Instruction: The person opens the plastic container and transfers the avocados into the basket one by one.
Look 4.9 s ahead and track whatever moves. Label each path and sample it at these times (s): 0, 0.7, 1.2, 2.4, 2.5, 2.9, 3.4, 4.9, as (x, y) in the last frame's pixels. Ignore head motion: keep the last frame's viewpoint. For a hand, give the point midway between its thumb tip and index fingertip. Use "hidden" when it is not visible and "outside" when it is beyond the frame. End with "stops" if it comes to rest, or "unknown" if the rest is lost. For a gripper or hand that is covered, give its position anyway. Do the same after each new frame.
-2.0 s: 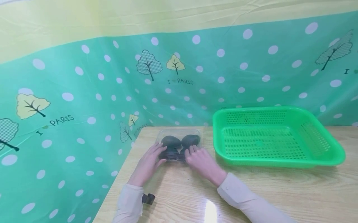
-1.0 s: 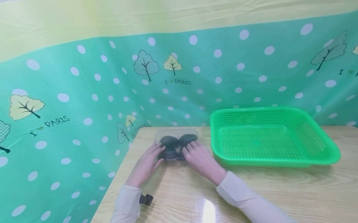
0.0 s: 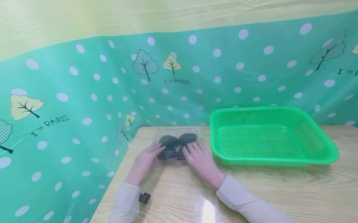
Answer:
clear plastic clamshell container: (176, 146) (175, 145) (175, 145) (175, 144) (175, 144) (175, 145) (175, 144) (175, 138)
left hand: (157, 153) (157, 151) (158, 152) (155, 141) (154, 140) (150, 138) (147, 135) (147, 123)
right hand: (186, 152) (186, 151) (186, 150) (185, 142) (186, 141) (186, 137) (186, 130) (188, 118)

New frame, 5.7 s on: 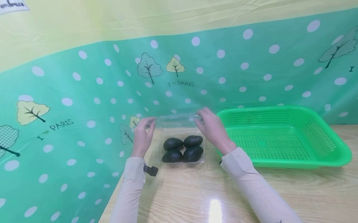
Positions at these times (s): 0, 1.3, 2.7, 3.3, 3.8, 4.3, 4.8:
left hand: (152, 121) (149, 114) (150, 138) (151, 145) (152, 148) (154, 152) (155, 153)
right hand: (193, 118) (195, 114) (189, 136) (186, 149) (186, 153) (186, 153) (187, 158)

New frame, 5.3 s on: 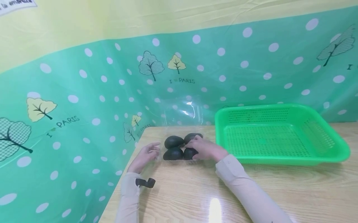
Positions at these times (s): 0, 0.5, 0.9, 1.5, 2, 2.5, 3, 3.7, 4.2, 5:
dark avocado: (191, 153) (191, 152) (191, 151) (190, 148) (191, 145) (196, 142) (204, 139) (216, 131) (224, 129) (234, 134)
right hand: (187, 154) (187, 153) (186, 153) (185, 149) (187, 146) (193, 142) (199, 140) (212, 132) (221, 130) (231, 133)

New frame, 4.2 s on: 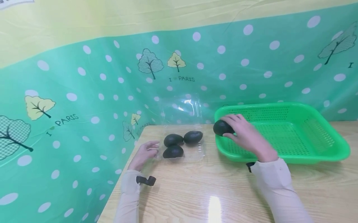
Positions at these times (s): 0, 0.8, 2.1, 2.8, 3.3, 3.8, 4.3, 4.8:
dark avocado: (223, 128) (233, 133) (235, 143) stops
right hand: (221, 128) (231, 132) (232, 144) (231, 139) (216, 130) (201, 133) (193, 137) (186, 136)

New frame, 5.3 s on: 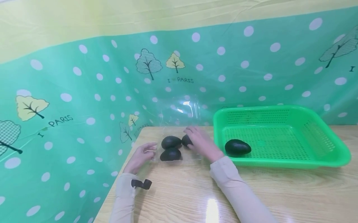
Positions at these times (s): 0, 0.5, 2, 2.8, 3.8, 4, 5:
dark avocado: (189, 141) (188, 141) (187, 141) (189, 136) (201, 129) (206, 127) (218, 125)
right hand: (184, 139) (185, 141) (183, 142) (187, 137) (199, 130) (203, 129) (217, 125)

